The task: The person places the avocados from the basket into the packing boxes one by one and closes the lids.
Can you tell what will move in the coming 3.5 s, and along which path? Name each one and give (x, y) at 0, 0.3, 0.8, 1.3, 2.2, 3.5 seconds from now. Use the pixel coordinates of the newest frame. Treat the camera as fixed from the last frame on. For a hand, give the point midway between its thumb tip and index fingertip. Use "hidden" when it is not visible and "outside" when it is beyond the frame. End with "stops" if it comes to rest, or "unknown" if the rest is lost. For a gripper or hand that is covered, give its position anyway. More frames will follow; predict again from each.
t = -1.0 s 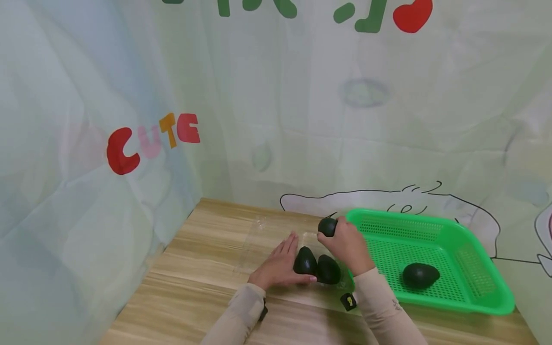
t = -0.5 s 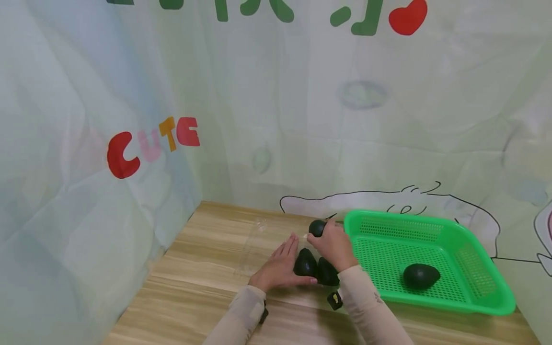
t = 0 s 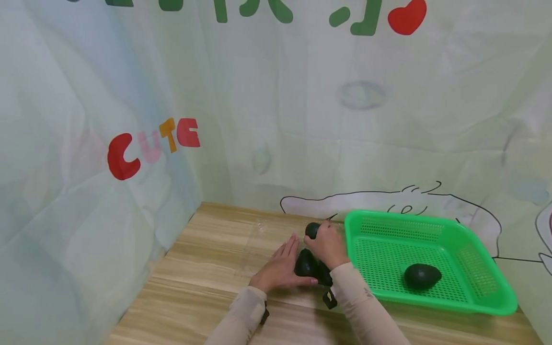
dark green avocado: (313, 232) (312, 235) (309, 237) (308, 240) stops
right hand: (305, 230) (303, 234) (299, 236) (298, 235) (301, 230) (359, 235)

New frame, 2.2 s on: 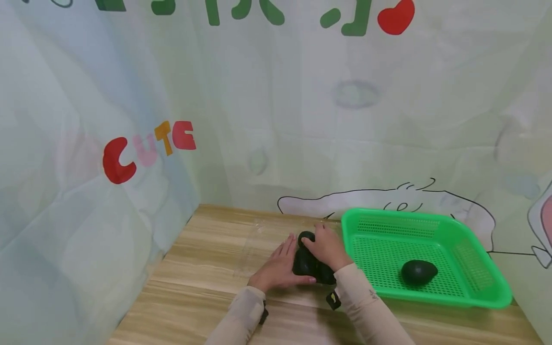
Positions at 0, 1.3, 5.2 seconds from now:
right hand: (298, 230) (355, 233) unknown

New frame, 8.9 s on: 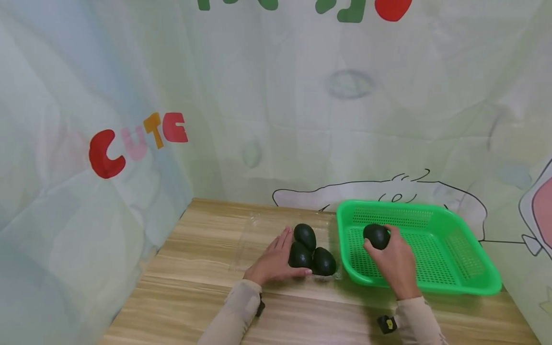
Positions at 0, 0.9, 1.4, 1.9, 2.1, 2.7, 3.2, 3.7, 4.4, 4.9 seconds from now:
dark green avocado: (376, 236) (362, 231) (354, 229) (336, 229) (330, 228) (317, 229) (316, 229) (319, 229) stops
right hand: (365, 231) (349, 226) (342, 226) (325, 225) (319, 224) (305, 225) (305, 225) (309, 224) (311, 224) (309, 229)

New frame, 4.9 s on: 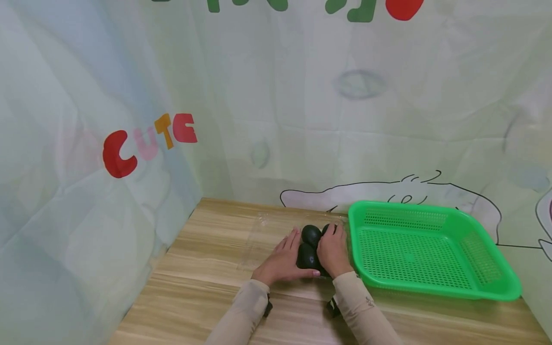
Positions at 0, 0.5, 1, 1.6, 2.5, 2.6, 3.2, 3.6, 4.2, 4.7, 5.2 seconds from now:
right hand: (316, 230) (317, 230) (317, 230) (317, 230) (318, 217) (316, 217) (312, 219) (313, 225) (314, 226) (313, 223) (312, 217)

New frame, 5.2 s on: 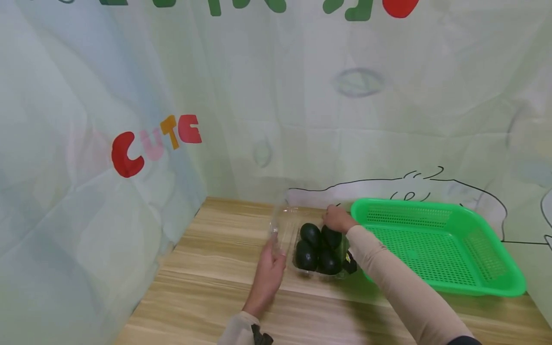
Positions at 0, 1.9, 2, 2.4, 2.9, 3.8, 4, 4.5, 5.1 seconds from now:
left hand: (270, 239) (299, 254) (299, 254) (299, 253) (296, 251) stops

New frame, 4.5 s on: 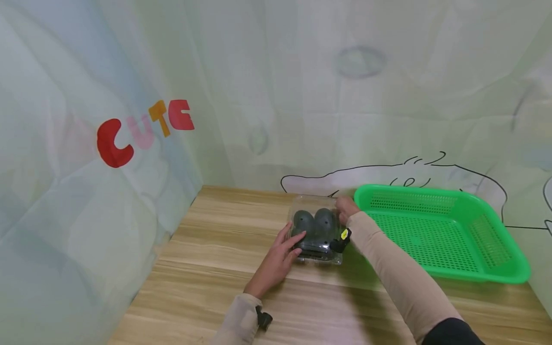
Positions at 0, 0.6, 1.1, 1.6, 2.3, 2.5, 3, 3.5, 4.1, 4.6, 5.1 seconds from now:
right hand: (326, 203) (325, 205) (324, 218) (328, 251) (325, 261) stops

